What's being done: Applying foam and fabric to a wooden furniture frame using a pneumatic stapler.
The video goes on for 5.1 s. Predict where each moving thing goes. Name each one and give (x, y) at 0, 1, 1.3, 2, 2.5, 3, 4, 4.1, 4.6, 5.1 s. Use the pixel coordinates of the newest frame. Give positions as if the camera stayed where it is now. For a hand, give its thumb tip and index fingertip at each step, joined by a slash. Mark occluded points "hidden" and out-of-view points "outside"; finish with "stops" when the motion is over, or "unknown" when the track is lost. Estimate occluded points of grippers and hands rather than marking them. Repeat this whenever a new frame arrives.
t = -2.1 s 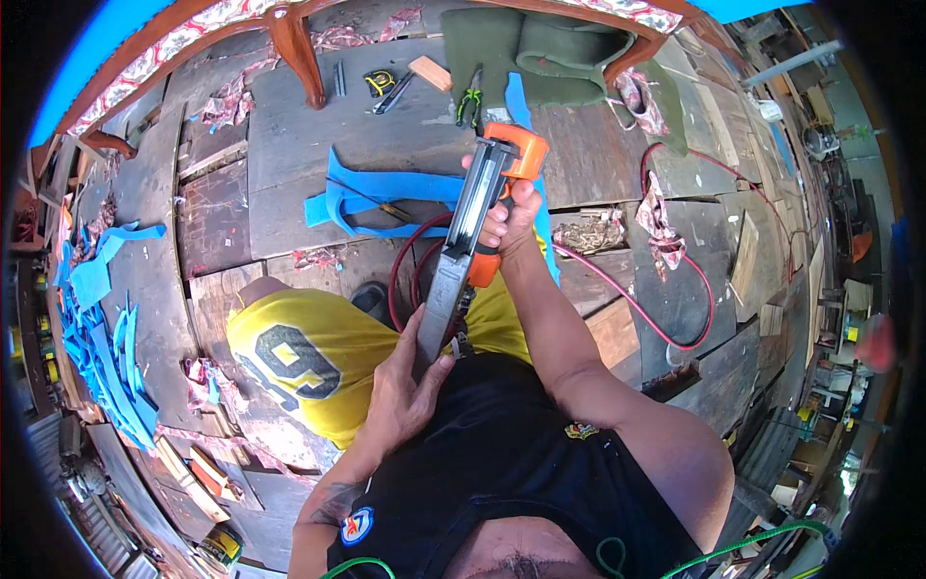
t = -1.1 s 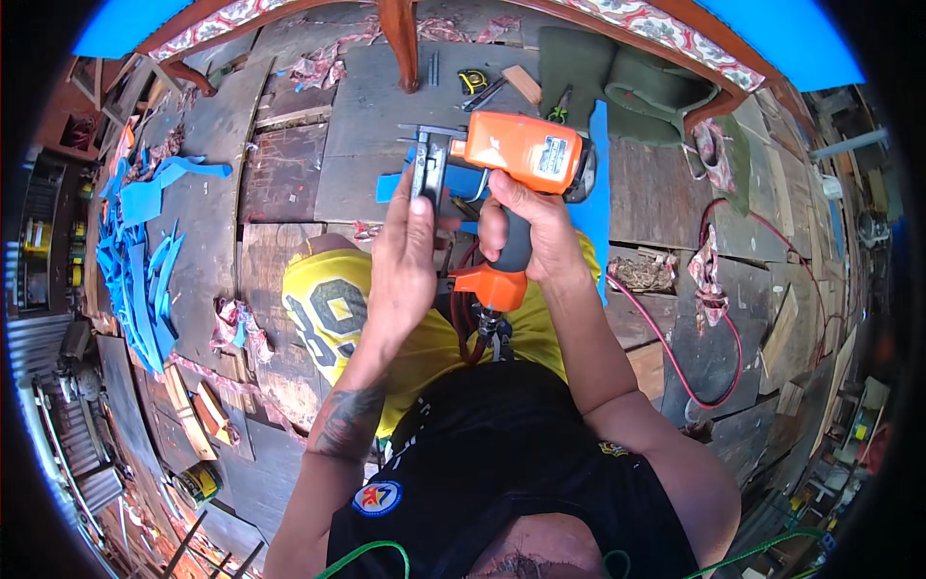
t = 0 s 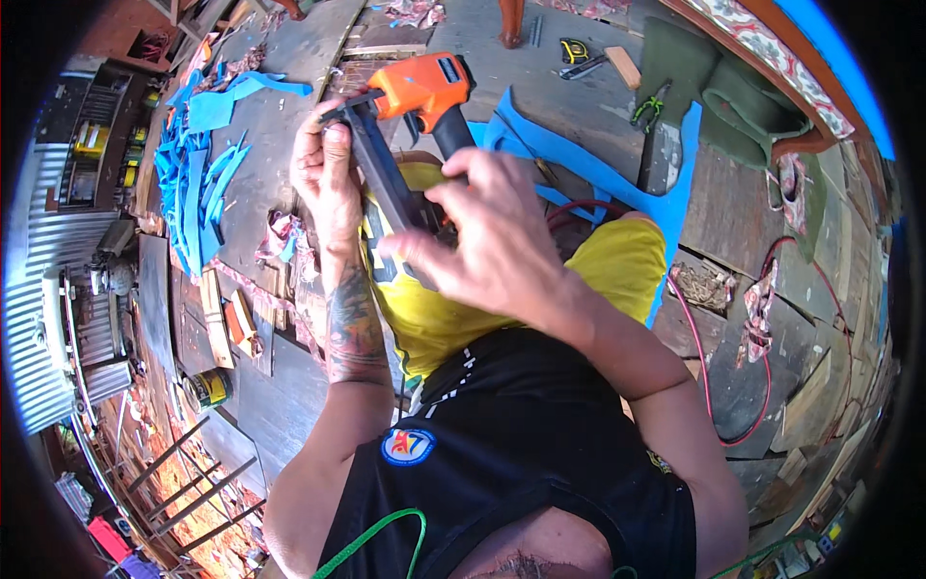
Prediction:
orange pneumatic stapler: (412, 123) (499, 22) outside hidden hidden hidden hidden hidden hidden hidden
left hand: (338, 126)/(336, 99) outside unknown
right hand: (397, 242)/(455, 187) (549, 59)/(465, 50) outside unknown

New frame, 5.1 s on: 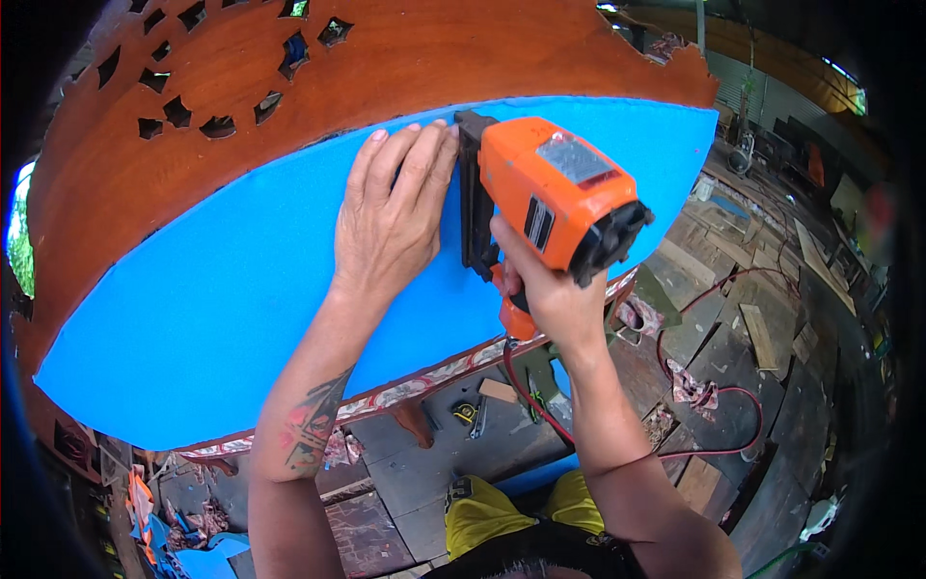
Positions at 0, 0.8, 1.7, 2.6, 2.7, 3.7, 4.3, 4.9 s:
orange pneumatic stapler: (544, 198) (525, 190) (508, 198) (487, 199) (486, 198) (469, 212) (441, 208) (418, 225)
left hand: (430, 184)/(448, 138) (428, 182)/(434, 140) (407, 193)/(415, 150) (388, 200)/(390, 155) (388, 200)/(390, 156) (367, 216)/(367, 171) (356, 221)/(355, 176) (337, 232)/(334, 188)
right hand: (488, 237)/(499, 218) (474, 227)/(483, 212) (453, 241)/(463, 217) (432, 246)/(442, 222) (431, 249)/(442, 227) (407, 268)/(417, 239) (389, 252)/(405, 248) (367, 277)/(375, 248)

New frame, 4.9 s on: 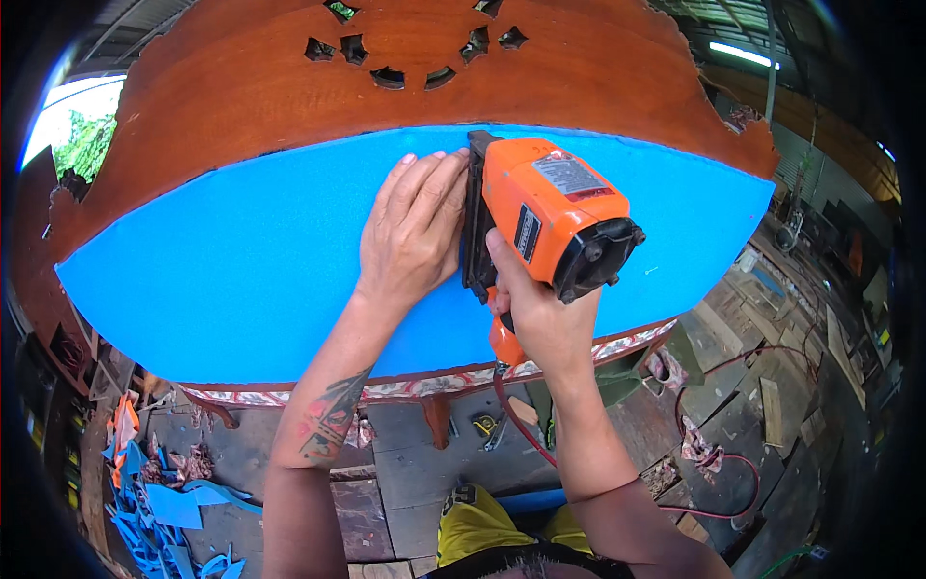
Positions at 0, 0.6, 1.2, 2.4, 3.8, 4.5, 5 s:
orange pneumatic stapler: (544, 217) (530, 223) (516, 213) (510, 212) (712, 523) outside outside
long screwdriver: hidden hidden hidden hidden (574, 552) (513, 521) (503, 467)
left hand: (453, 209)/(467, 168) (440, 207)/(450, 163) (432, 206)/(443, 163) (413, 211)/(427, 172) unknown
right hand: (489, 250)/(501, 228) (473, 263)/(490, 242) (461, 241)/(476, 232) (466, 271)/(474, 253) (700, 523)/(692, 534) outside outside

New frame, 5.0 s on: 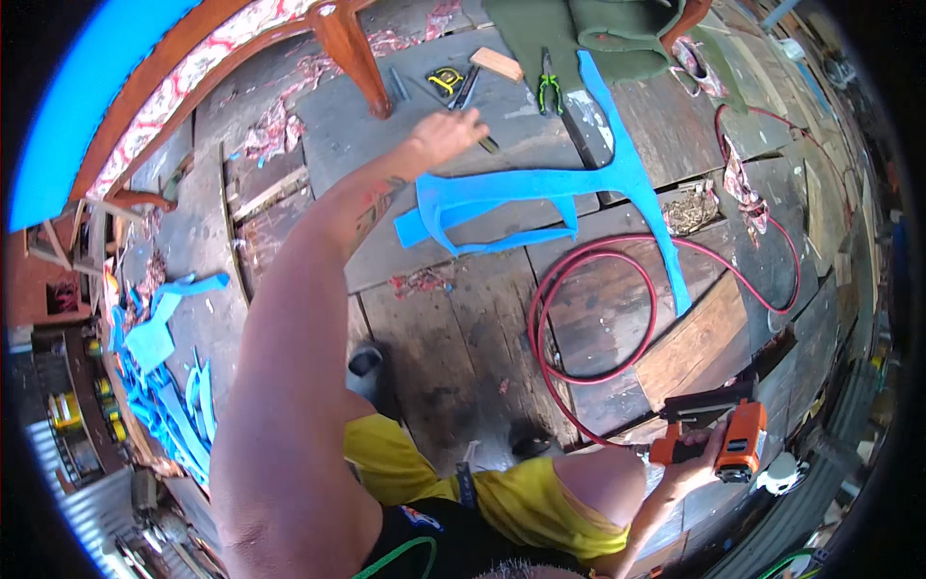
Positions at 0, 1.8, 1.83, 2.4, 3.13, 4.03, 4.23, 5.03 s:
orange pneumatic stapler: (721, 437) (646, 204) (654, 217) (827, 378) hidden hidden hidden hidden
long screwdriver: (472, 130) (422, 150) stops
branching blue foam offcut: (550, 182) (317, 234) (321, 232) (347, 203) stops
left hand: (466, 140)/(477, 134) (271, 284)/(271, 255) (277, 285)/(279, 259) (203, 269)/(193, 248) unknown
right hand: (723, 424)/(713, 435) (627, 202)/(630, 224) (637, 215)/(639, 236) (801, 341)/(784, 357) unknown

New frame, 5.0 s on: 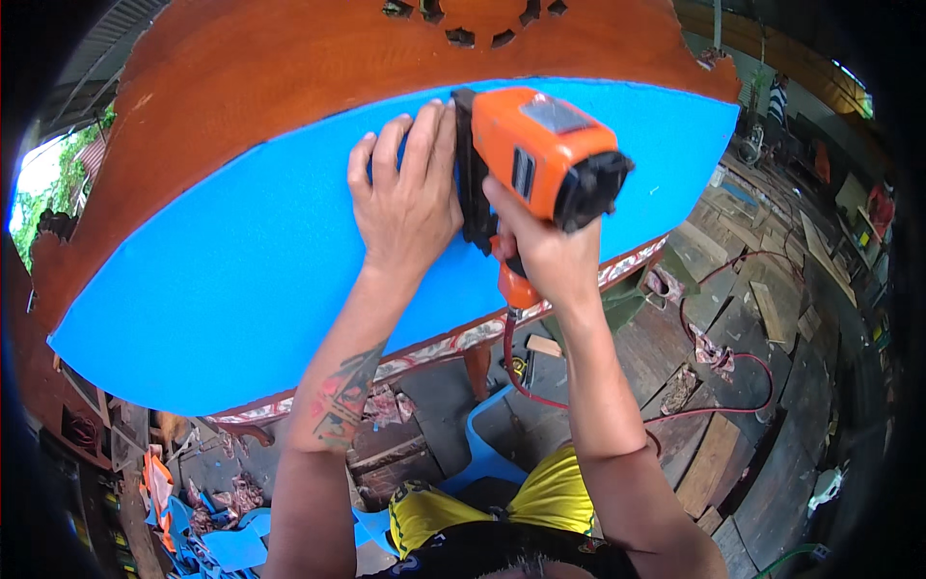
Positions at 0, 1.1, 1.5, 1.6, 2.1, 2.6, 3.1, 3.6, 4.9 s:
orange pneumatic stapler: (532, 162) (506, 179) (507, 179) (503, 176) (484, 185) (482, 189) (464, 199) (454, 188) (405, 206)
left hand: (442, 159)/(445, 114) (410, 180)/(415, 133) (409, 178)/(412, 134) (408, 177)/(411, 133) (394, 184)/(393, 140) (384, 190)/(387, 148) (363, 199)/(368, 153) (366, 193)/(367, 151) (327, 215)/(328, 170)
right hand: (490, 189)/(499, 184) (456, 219)/(466, 191) (449, 224)/(458, 198) (448, 215)/(458, 189) (430, 232)/(440, 199) (425, 232)/(435, 207) (405, 244)/(416, 221) (400, 230)/(412, 205) (357, 256)/(367, 221)

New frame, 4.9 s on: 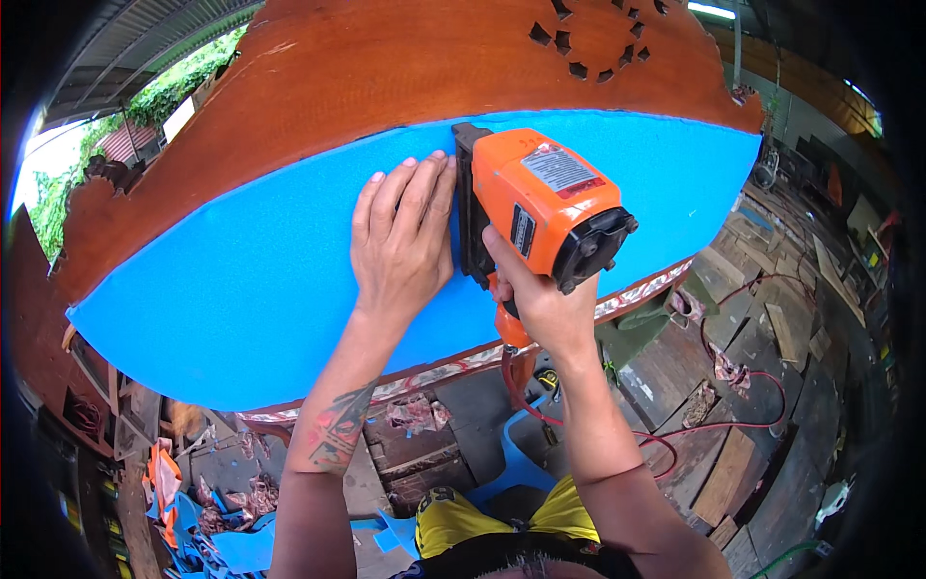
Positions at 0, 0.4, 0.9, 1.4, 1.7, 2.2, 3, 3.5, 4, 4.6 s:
orange pneumatic stapler: (535, 207) (530, 204) (523, 221) (515, 219) (477, 229) (478, 219) (462, 242) (434, 231) (411, 248) (407, 258)
left hand: (437, 210)/(452, 166) (438, 210)/(448, 167) (420, 214)/(430, 174) (414, 217)/(424, 174) (382, 224)/(391, 183) (388, 221)/(391, 182) (363, 224)/(364, 179) (353, 222)/(354, 180) (334, 233)/(334, 195) (331, 239)/(329, 203)
right hand: (487, 247)/(496, 217) (480, 234)/(491, 237) (460, 260)/(470, 236) (460, 254)/(468, 244) (427, 266)/(438, 262) (421, 261)/(431, 248) (410, 285)/(418, 278) (378, 271)/(391, 263) (356, 288)/(368, 280) (354, 290)/(365, 293)

